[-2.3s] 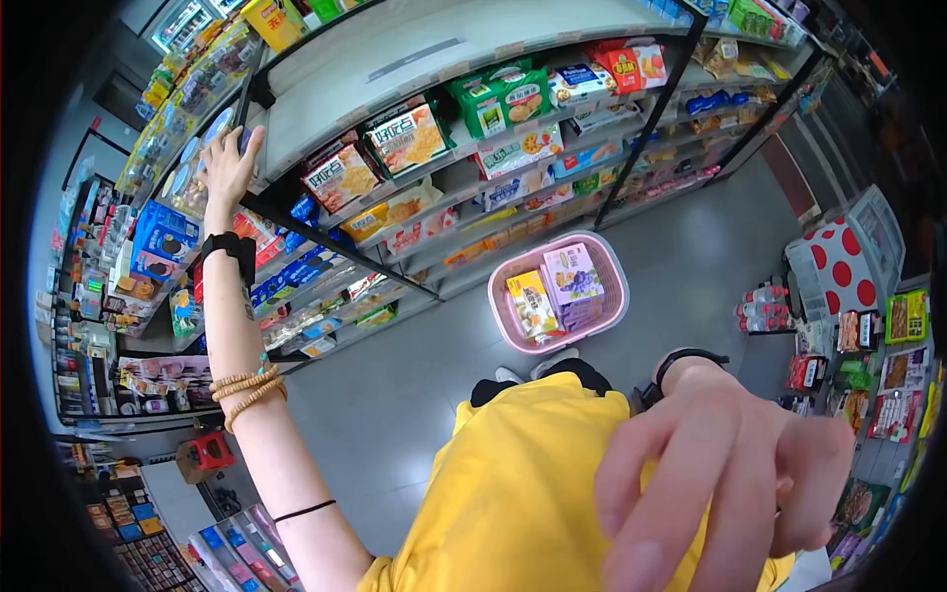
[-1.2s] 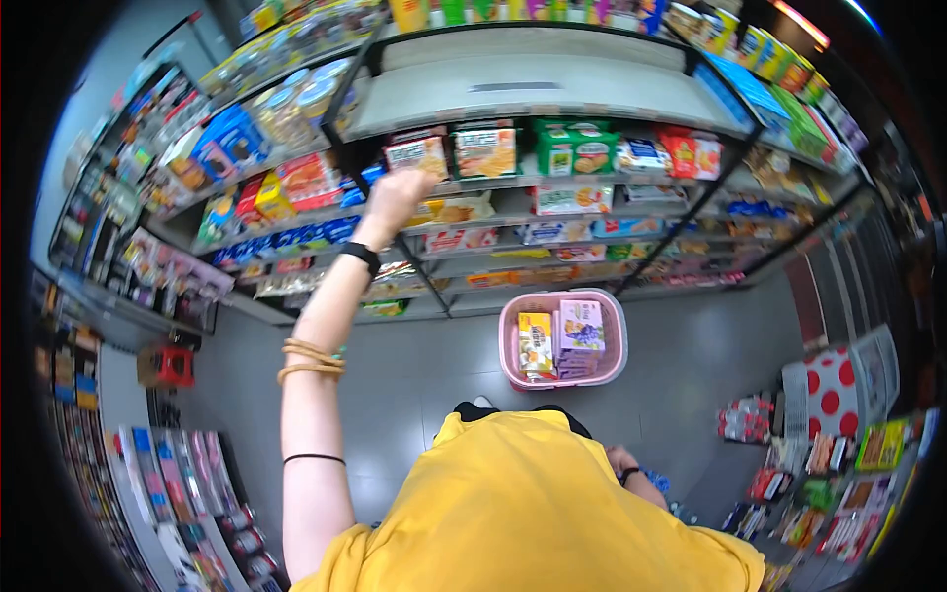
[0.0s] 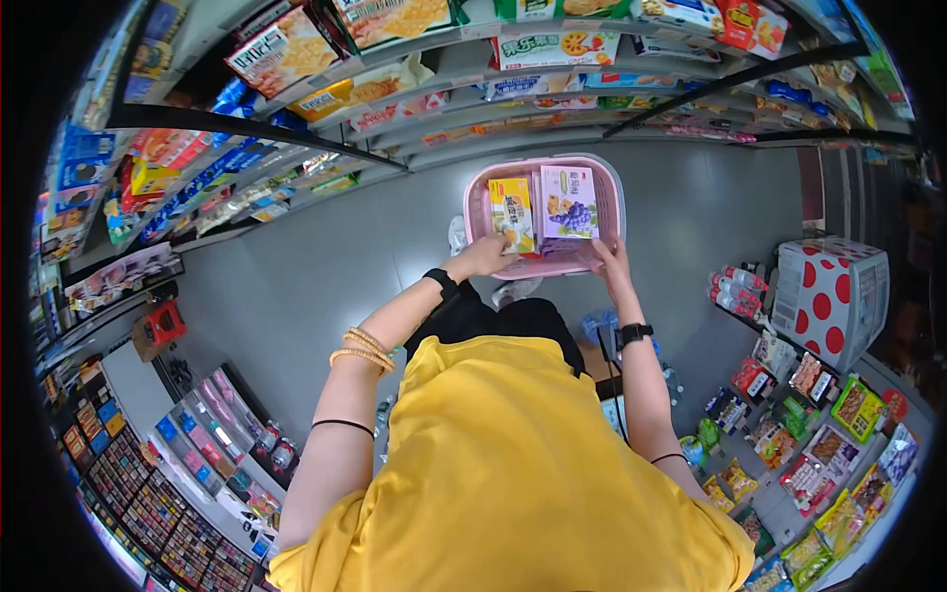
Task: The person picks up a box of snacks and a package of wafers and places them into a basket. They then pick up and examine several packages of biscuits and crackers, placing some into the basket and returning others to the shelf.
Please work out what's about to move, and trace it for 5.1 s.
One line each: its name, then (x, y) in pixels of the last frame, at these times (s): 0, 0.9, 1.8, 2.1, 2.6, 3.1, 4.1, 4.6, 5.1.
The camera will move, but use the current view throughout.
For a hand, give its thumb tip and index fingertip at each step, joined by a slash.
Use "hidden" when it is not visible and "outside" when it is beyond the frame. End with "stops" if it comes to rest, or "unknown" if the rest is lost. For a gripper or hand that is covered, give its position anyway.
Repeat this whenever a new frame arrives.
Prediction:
yellow snack box: (511, 213) (512, 214) (470, 227) (327, 64) outside outside outside outside outside
left hand: (516, 258)/(506, 248) (515, 237)/(499, 233) (469, 279)/(464, 257) (381, 323)/(379, 328) (438, 384)/(444, 390) (401, 361)/(406, 365) (398, 360)/(403, 365) (390, 359)/(391, 363) (392, 370)/(389, 364)
right hand: (597, 241)/(612, 234) (575, 242)/(588, 251) (510, 266)/(502, 222) (450, 124)/(430, 11) unknown

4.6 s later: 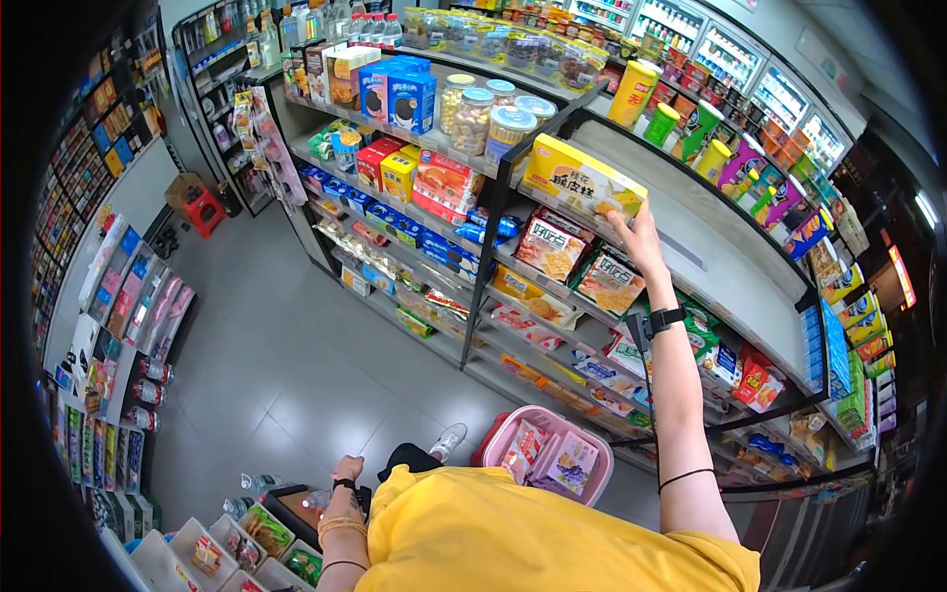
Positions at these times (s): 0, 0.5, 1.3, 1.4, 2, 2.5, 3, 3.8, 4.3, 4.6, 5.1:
left hand: (362, 458)/(354, 462) (350, 467)/(352, 462) (356, 454)/(351, 464) (356, 452)/(350, 462) (368, 450)/(360, 450) (364, 458)/(362, 452) (356, 471)/(353, 467) (360, 472)/(359, 472) (365, 462)/(363, 462) (369, 453)/(367, 454) (380, 442)/(376, 442)
right hand: (612, 214)/(632, 196) (611, 214)/(633, 196) (609, 216)/(631, 197) (623, 212)/(652, 195) (534, 490)/(533, 483) (516, 470)/(514, 471) (498, 465)/(516, 454) (499, 457)/(524, 458) (505, 461)/(530, 458) (508, 457)/(520, 465) (519, 452)/(534, 453)

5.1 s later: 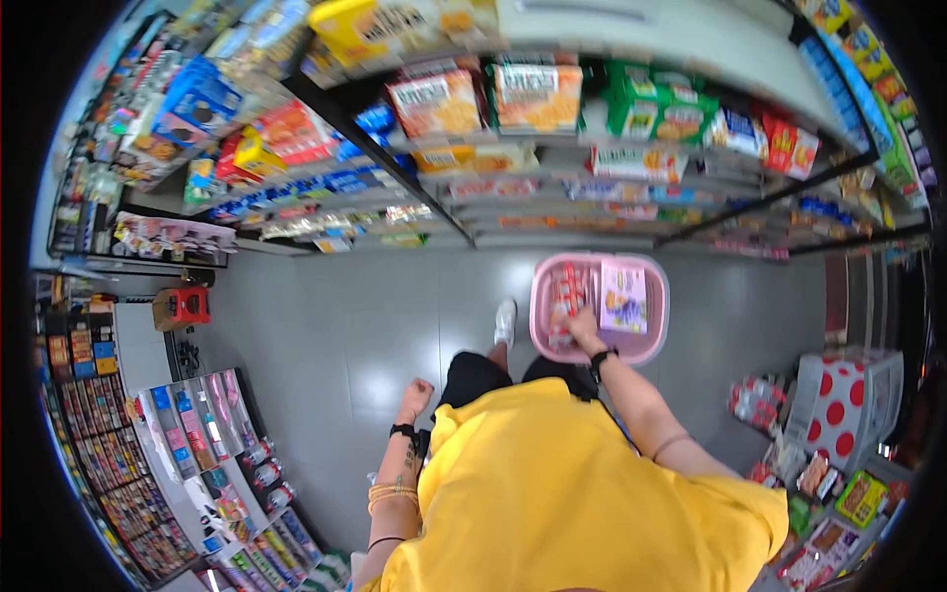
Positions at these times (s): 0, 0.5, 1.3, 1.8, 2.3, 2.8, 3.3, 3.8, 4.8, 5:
red and white wafer pack: (567, 302) (548, 335) (446, 386) (447, 383) (452, 379) (460, 374) (468, 363) (485, 351) (453, 333) (468, 324)
red and white wafer pack: hidden (566, 293) (566, 293) (561, 291) (567, 292) (568, 294) (569, 291) (560, 313) (519, 341) (497, 353)
left hand: (431, 386)/(428, 387) (482, 347)/(471, 319) (433, 402)/(424, 394) (435, 401)/(427, 395) (438, 396)/(430, 389) (447, 390)/(438, 382) (455, 382)/(446, 371) (460, 365)/(454, 352) (436, 331)/(458, 324) (437, 334)/(458, 321)
right hand: (561, 318)/(578, 309) (577, 351)/(575, 321) (553, 340)/(565, 323) (557, 331)/(574, 325) (558, 332)/(582, 329) (559, 332)/(580, 329) (562, 320)/(576, 322) (564, 322)/(578, 318) (584, 279)/(577, 281) (569, 284)/(562, 275)

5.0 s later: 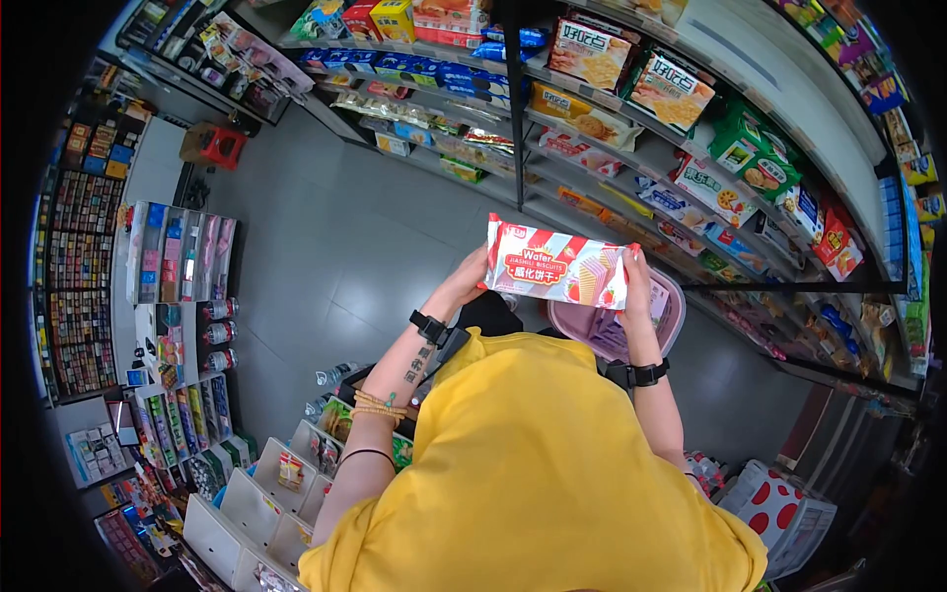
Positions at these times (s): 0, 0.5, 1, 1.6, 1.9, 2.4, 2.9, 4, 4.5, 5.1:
red and white wafer pack: (516, 249) (565, 241) (572, 253) (669, 155) (719, 101) (784, 26) (785, 31) (795, 33) (786, 32) (780, 35)
red and white wafer pack: (559, 266) (563, 277) (561, 283) (793, 85) (778, 50) (763, 56) (763, 57) (773, 59) (767, 59) (761, 58)
left hand: (494, 236)/(514, 238) (525, 275)/(528, 250) (520, 278)/(526, 258) (456, 262)/(462, 263) (434, 287)/(440, 287) (434, 293)/(439, 295) (435, 292)/(440, 294) (430, 298)/(434, 300) (430, 296)/(434, 297) (432, 285)/(435, 285)
right hand: (629, 251)/(622, 244) (628, 268)/(636, 248) (608, 295)/(618, 265) (842, 132)/(839, 114) (824, 86)/(820, 75) (810, 85)/(816, 69) (804, 89)/(819, 71) (809, 98)/(837, 81) (803, 95)/(810, 75) (820, 99)/(842, 101)

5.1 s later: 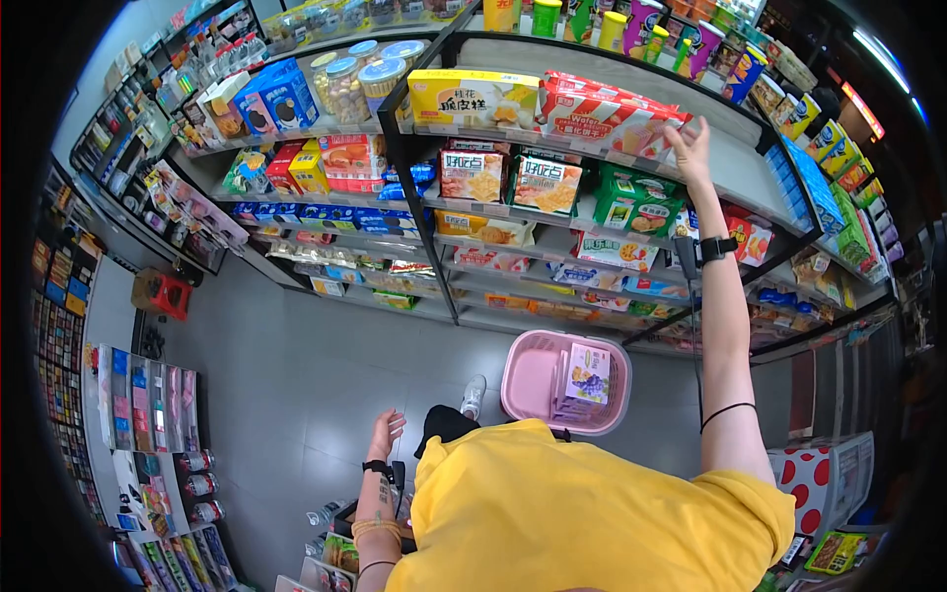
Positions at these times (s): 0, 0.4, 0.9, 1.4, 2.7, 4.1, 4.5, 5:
left hand: (392, 410)/(395, 410) (413, 409)/(412, 412) (433, 397)/(429, 400) (398, 418)/(396, 422) (391, 433)/(389, 436) stops
right hand: (670, 129)/(693, 117) (625, 310)/(617, 309) (824, 524)/(805, 525) (611, 135)/(620, 80) (615, 136)/(607, 76) (606, 128)/(601, 80) (644, 136)/(653, 78) (641, 136)/(667, 94)

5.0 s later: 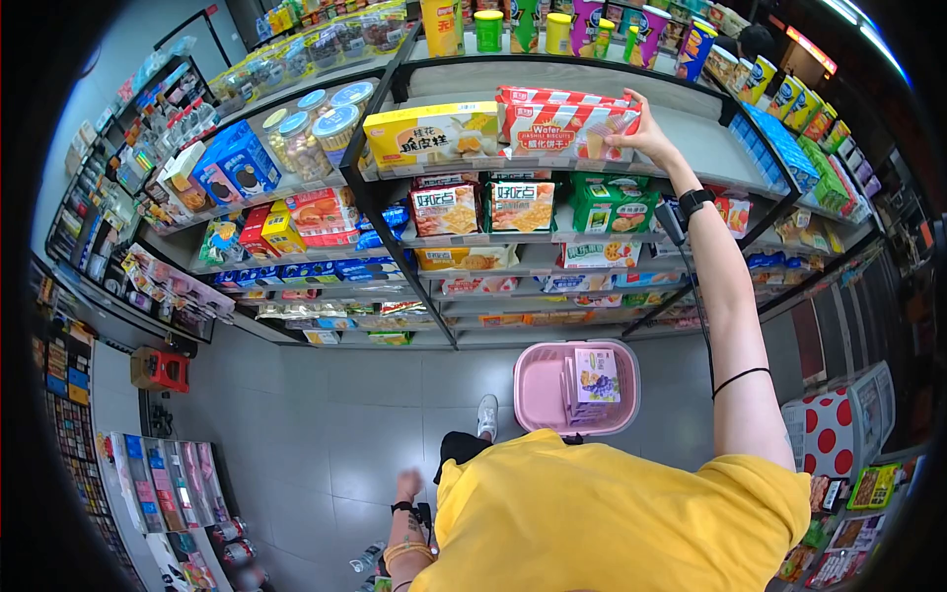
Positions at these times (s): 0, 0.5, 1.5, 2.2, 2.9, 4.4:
left hand: (417, 469)/(416, 471) (420, 470)/(419, 474) (419, 471)/(419, 474) (450, 431)/(430, 424) (456, 471)/(437, 465) (459, 479)/(451, 479)
right hand: (607, 140)/(625, 91) (544, 106)/(546, 63) (530, 124)/(530, 82) (607, 456)/(609, 454) (618, 469)/(617, 469) (617, 522)/(617, 524)

